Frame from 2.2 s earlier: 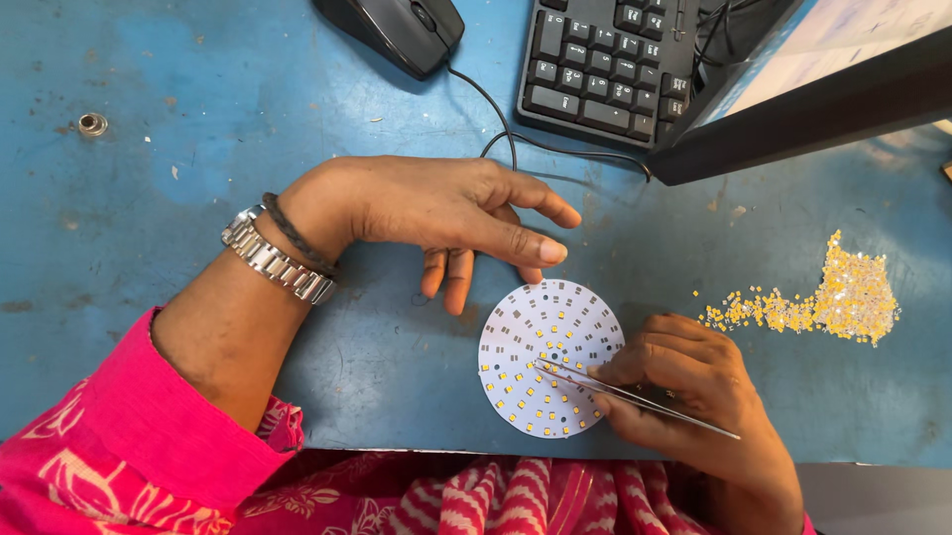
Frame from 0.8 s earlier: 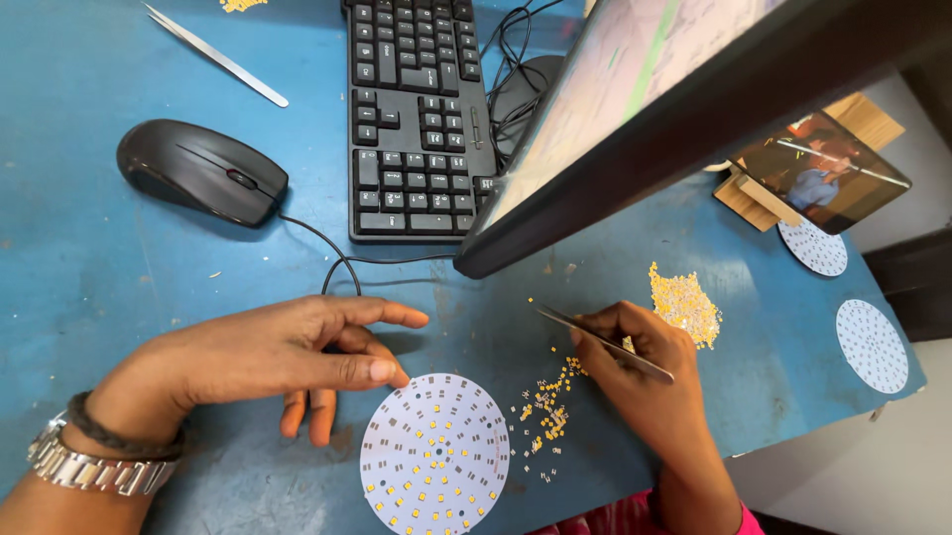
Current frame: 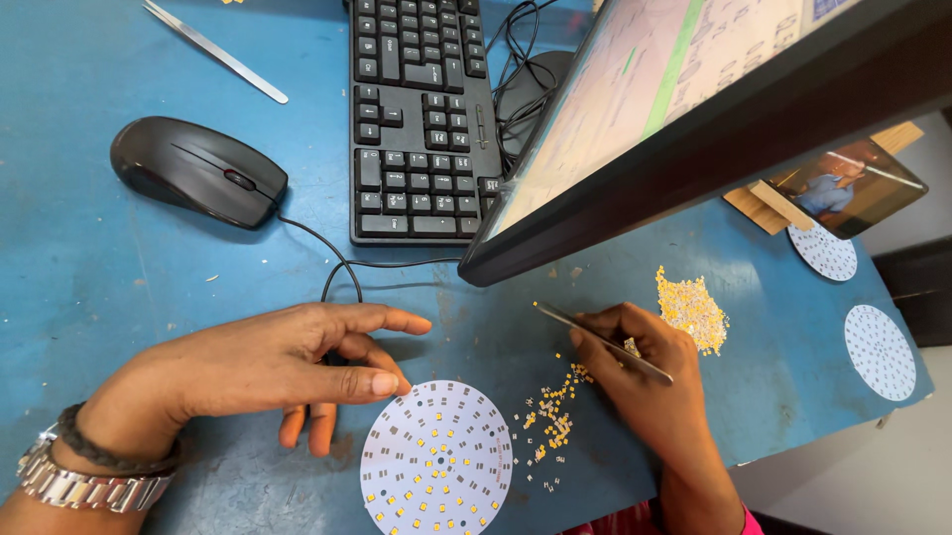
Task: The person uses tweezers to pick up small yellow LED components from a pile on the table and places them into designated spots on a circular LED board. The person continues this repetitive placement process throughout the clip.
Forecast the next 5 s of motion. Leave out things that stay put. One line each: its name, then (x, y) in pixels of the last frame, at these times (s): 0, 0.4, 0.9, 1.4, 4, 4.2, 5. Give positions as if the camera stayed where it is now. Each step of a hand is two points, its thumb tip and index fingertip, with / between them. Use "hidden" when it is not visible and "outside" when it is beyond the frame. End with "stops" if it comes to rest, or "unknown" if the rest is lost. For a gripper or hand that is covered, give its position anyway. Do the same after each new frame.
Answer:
metal tweezers: (604, 343) (601, 342) (558, 452) (549, 449) (635, 382) (631, 384) (631, 491)
small yellow LED chip: (535, 303) (532, 306) (452, 442) (434, 451) hidden hidden hidden
left hand: (388, 385)/(427, 327) (390, 383)/(430, 325) (413, 363)/(446, 305) (430, 365)/(456, 301) unknown
right hand: (574, 337)/(583, 324) (572, 338)/(581, 324) (526, 457)/(531, 434) (514, 464)/(521, 438) (619, 372)/(615, 369) (606, 376)/(608, 365) (598, 471)/(625, 470)

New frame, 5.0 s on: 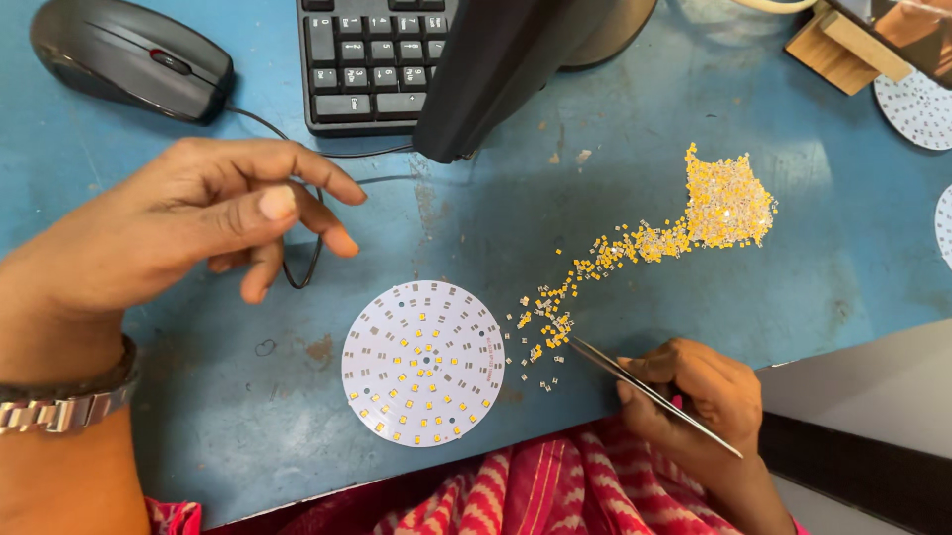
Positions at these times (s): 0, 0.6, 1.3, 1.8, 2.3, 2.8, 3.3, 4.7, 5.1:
metal tweezers: (654, 397) (611, 437) (654, 397) (647, 408) (642, 404) (641, 406) (632, 407) (653, 405) (650, 403)
small yellow LED chip: hidden hidden hidden hidden hidden hidden (534, 370) (553, 376) (553, 376)
left hand: (293, 202)/(347, 199) (368, 209)/(402, 210) (376, 204)/(398, 208) (378, 229)/(395, 214) (371, 234)/(394, 215) (373, 236)/(392, 216) stops
right hand: (620, 378)/(648, 376) (575, 417)/(594, 415) (611, 377)/(629, 377) (614, 378)/(632, 375) (596, 383)/(617, 378) (597, 387)/(620, 383) (592, 396)/(609, 387) (612, 400)/(642, 394) (608, 400)/(630, 389)

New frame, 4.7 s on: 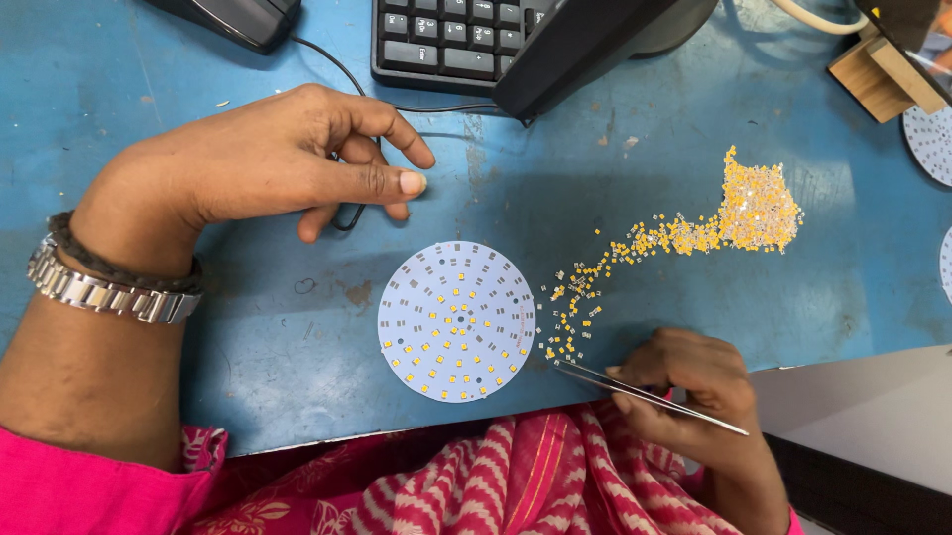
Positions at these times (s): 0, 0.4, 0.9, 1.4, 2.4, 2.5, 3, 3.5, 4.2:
metal tweezers: (652, 398) (648, 396) (650, 399) (636, 387) (624, 401) (659, 389) (648, 388) (650, 388) (573, 396)
small yellow LED chip: (556, 361) (556, 361) (556, 361) (537, 352) hidden hidden hidden hidden hidden
right hand: (611, 390)/(641, 387) (608, 389)/(631, 381) (612, 393)/(631, 383) (601, 382)/(613, 369) (588, 383)/(601, 375) (618, 371)/(634, 367) (612, 368)/(636, 366) (611, 371)/(638, 372) (540, 380)/(551, 367)

